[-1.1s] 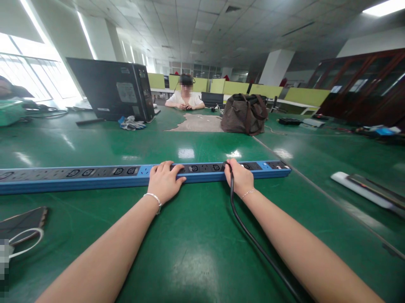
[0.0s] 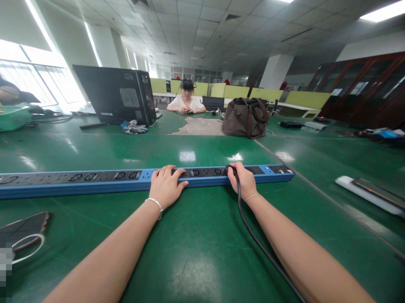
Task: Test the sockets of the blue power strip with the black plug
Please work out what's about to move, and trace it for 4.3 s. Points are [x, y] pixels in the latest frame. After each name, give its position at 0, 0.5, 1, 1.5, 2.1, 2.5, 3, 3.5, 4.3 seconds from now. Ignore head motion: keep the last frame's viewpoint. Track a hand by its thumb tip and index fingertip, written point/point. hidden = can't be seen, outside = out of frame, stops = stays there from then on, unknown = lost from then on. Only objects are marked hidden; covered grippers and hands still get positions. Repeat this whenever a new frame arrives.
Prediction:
black plug with cable: [230, 169] [241, 163] [225, 166] [188, 168] [182, 170] [181, 171] [185, 170] [182, 170] [180, 172]
left hand: [186, 181]/[184, 172] [186, 181]/[184, 172] [186, 181]/[182, 170] [186, 181]/[178, 168] [180, 176]/[178, 169] [180, 174]/[179, 169] [183, 178]/[178, 168] [181, 175]/[177, 168] [179, 173]/[177, 167]
right hand: [230, 169]/[229, 166] [244, 162]/[242, 161] [228, 163]/[226, 164] [189, 165]/[188, 164] [183, 167]/[184, 167] [183, 168]/[184, 168] [187, 166]/[187, 166] [183, 168]/[184, 168] [182, 171]/[184, 172]

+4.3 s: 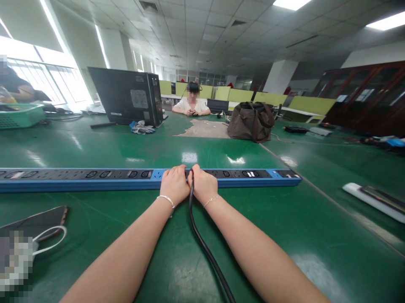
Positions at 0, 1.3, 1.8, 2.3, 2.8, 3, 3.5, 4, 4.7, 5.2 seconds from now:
black plug with cable: [189, 173] [192, 173] [193, 175] [194, 174] [167, 156] [150, 162] [152, 166] [153, 166] [155, 171] [155, 172]
left hand: [189, 174]/[186, 168] [193, 175]/[195, 169] [197, 175]/[195, 170] [197, 176]/[195, 171] [170, 159]/[166, 153] [154, 163]/[150, 158] [156, 168]/[152, 164] [157, 169]/[153, 164] [158, 173]/[155, 167] [158, 176]/[155, 170]
right hand: [192, 172]/[193, 173] [214, 177]/[211, 171] [209, 181]/[210, 172] stops

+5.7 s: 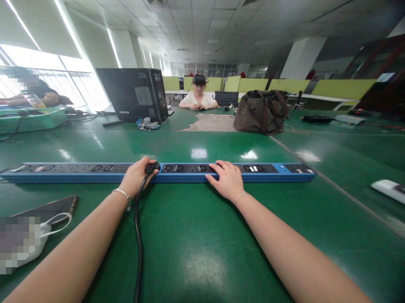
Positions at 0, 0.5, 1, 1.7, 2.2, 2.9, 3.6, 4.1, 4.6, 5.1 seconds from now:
black plug with cable: [153, 167] [153, 167] [138, 158] [113, 161] [114, 162] [117, 166] [117, 166] [116, 166] [117, 166] [143, 159]
left hand: [157, 170]/[154, 164] [157, 170]/[153, 162] [142, 161]/[135, 153] [116, 163]/[111, 156] [115, 165]/[113, 157] [118, 169]/[117, 160] [122, 167]/[116, 161] [121, 167]/[117, 161] [120, 166]/[116, 160] [148, 163]/[141, 152]

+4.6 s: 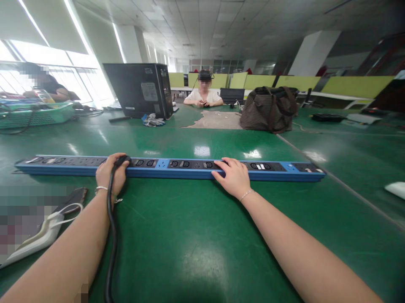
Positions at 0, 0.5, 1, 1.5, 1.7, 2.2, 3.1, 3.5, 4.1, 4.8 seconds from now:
black plug with cable: [124, 160] [150, 154] [195, 170] [294, 145] [298, 152] [291, 163] stops
left hand: [127, 161]/[124, 154] [155, 158]/[148, 147] [195, 176]/[196, 164] [179, 172]/[176, 160] [180, 172]/[176, 160] [179, 171]/[175, 160] [180, 171]/[175, 160] [180, 171]/[175, 160] [180, 171]/[175, 159] [185, 176]/[186, 163]
right hand: [214, 171]/[215, 163] [214, 171]/[216, 163] [195, 178]/[191, 165] [297, 145]/[294, 142] [303, 152]/[302, 153] [291, 162]/[292, 164] [291, 164]/[295, 164] stops

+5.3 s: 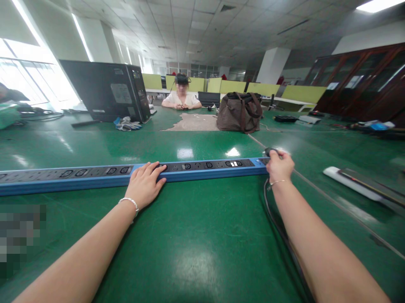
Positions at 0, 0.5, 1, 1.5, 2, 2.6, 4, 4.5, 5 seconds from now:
black plug with cable: [256, 160] [253, 159] [250, 158] [249, 159] [250, 160] [250, 161] [237, 151] [229, 157] [222, 161]

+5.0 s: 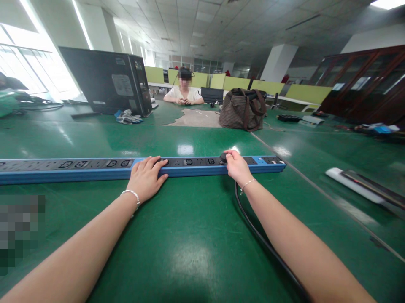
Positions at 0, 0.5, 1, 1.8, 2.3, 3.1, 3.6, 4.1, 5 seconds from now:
black plug with cable: [224, 157] [222, 158] [223, 158] [222, 158] [223, 158] [236, 147] [207, 151] [179, 155] [175, 156]
right hand: [227, 154]/[223, 154] [224, 156]/[222, 155] [223, 158]/[221, 156] [222, 158]/[221, 156] [223, 158]/[221, 156] [243, 146]/[238, 141] unknown

